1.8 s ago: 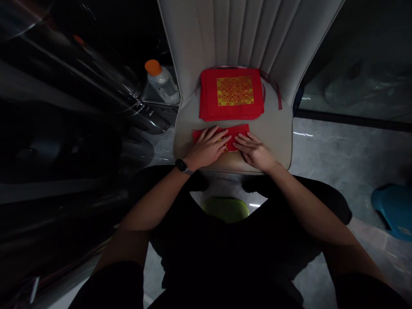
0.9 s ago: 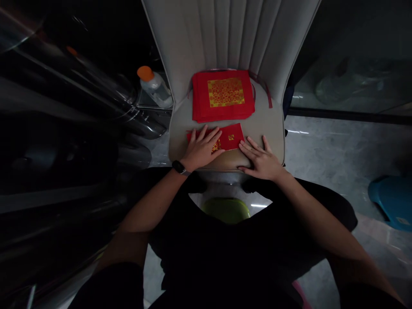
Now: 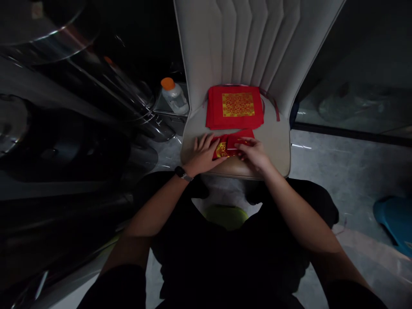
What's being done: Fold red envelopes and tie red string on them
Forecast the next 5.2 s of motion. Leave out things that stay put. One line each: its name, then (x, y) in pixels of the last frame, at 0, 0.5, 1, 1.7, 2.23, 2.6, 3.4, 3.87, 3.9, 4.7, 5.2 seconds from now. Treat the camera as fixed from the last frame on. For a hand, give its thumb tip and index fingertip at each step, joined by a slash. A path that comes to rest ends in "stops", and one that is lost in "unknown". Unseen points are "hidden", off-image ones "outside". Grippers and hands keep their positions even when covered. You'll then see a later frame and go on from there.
left hand: (225, 158)/(220, 138) (213, 151)/(221, 148) (219, 151)/(230, 143) (237, 154)/(232, 147) (234, 156)/(232, 146) (233, 150)/(230, 149) (228, 149)/(238, 144) (228, 149)/(237, 144) (228, 149)/(237, 144) (234, 151)/(237, 145) (235, 155)/(236, 143)
right hand: (236, 144)/(240, 138) (223, 157)/(216, 148) (239, 142)/(238, 140) (248, 133)/(256, 129) (241, 139)/(243, 137) (246, 147)/(239, 142) (250, 154)/(239, 145) (251, 156)/(239, 147) (252, 156)/(239, 147) (246, 169)/(245, 146) (255, 148)/(252, 143)

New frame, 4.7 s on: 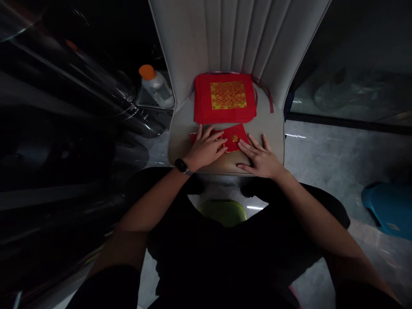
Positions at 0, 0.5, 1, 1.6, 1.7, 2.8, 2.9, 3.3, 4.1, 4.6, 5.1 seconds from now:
folded red envelope with gold print: (220, 141) (218, 141) (219, 142) (219, 140) (220, 140) (220, 141) (219, 141) (221, 141) (210, 144) stops
left hand: (225, 148)/(228, 141) (226, 152)/(228, 139) (224, 153)/(229, 140) (224, 152)/(229, 139) (224, 152)/(229, 139) (226, 151)/(226, 137) (225, 153)/(227, 137) (209, 160)/(214, 133) (198, 156)/(196, 132) (202, 164)/(195, 128) (197, 160)/(191, 139)
right hand: (238, 166)/(237, 142) (248, 144)/(245, 138) (245, 150)/(241, 144) (238, 165)/(241, 142) (235, 169)/(239, 145) (238, 140)/(241, 141) (238, 140)/(241, 142) (237, 144)/(236, 135) (211, 158)/(217, 125) (213, 158)/(214, 128) (217, 154)/(217, 125)

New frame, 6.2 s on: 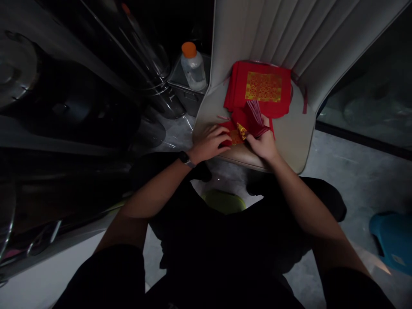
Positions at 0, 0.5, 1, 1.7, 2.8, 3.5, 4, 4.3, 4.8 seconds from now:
left hand: (228, 148)/(229, 143) (227, 144)/(228, 146) (227, 145)/(230, 142) (239, 137)/(237, 128) (247, 114)/(244, 124) (236, 143)/(241, 138) (231, 143)/(236, 142) (230, 143)/(235, 142) (224, 145)/(230, 136)
right hand: (244, 134)/(254, 114) (237, 147)/(248, 115) (244, 140)/(252, 110) (241, 133)/(240, 127) (256, 140)/(252, 129) (243, 139)/(249, 123) (245, 138)/(253, 119) (245, 139)/(253, 117) (245, 139)/(255, 116)

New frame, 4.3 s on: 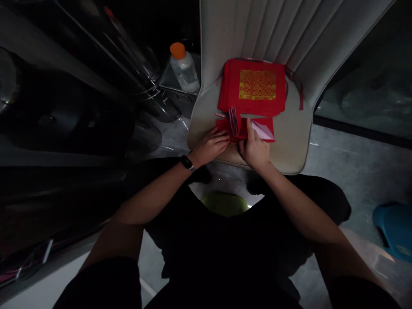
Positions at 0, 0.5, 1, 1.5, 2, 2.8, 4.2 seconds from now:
left hand: (226, 145)/(232, 143) (221, 147)/(226, 138) (223, 145)/(227, 144) (221, 144)/(225, 143) (220, 145)/(225, 145) (230, 117)/(229, 109) (237, 131)/(225, 107)
right hand: (242, 140)/(249, 117) (242, 140)/(251, 115) (241, 140)/(252, 117) (243, 140)/(253, 118) (242, 140)/(252, 118) (239, 148)/(243, 131) (264, 121)/(260, 124)

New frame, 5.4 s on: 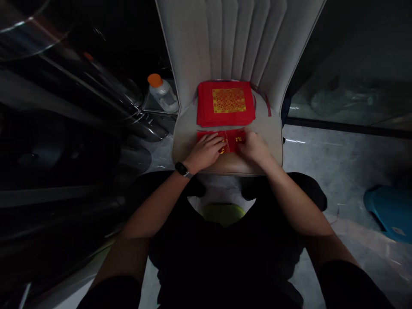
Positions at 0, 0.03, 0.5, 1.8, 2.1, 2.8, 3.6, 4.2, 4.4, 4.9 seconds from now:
left hand: (218, 151)/(229, 144) (218, 151)/(229, 145) (213, 139)/(218, 134) (208, 151)/(220, 144) (225, 144)/(223, 144) (229, 149)/(227, 148) (227, 152)/(232, 137) stops
right hand: (241, 144)/(238, 133) (241, 144)/(237, 133) (216, 154)/(207, 148) (227, 142)/(227, 129) (242, 139)/(244, 131) (245, 122)/(246, 136) (237, 152)/(226, 144) (237, 155)/(227, 144) (236, 156)/(228, 144) (233, 163)/(229, 144)

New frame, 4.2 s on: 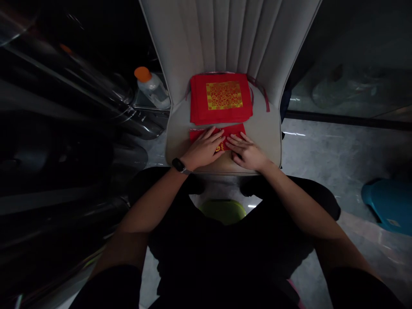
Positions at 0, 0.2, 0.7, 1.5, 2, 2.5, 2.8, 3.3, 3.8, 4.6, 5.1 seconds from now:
left hand: (223, 151)/(227, 138) (223, 150)/(226, 138) (222, 150)/(227, 137) (227, 149)/(228, 135) (226, 149)/(228, 136) (227, 149)/(228, 137) (227, 149)/(228, 136) (226, 148)/(229, 134) (227, 148)/(228, 131) (221, 150)/(219, 131) (189, 139)/(200, 132)
right hand: (234, 155)/(223, 143) (233, 156)/(224, 143) (229, 163)/(225, 143) (240, 169)/(244, 141) (241, 149)/(240, 136) (243, 156)/(244, 141) (242, 159)/(253, 134) (239, 162)/(242, 137) (222, 166)/(228, 142) (231, 141)/(230, 138) (200, 159)/(195, 151)

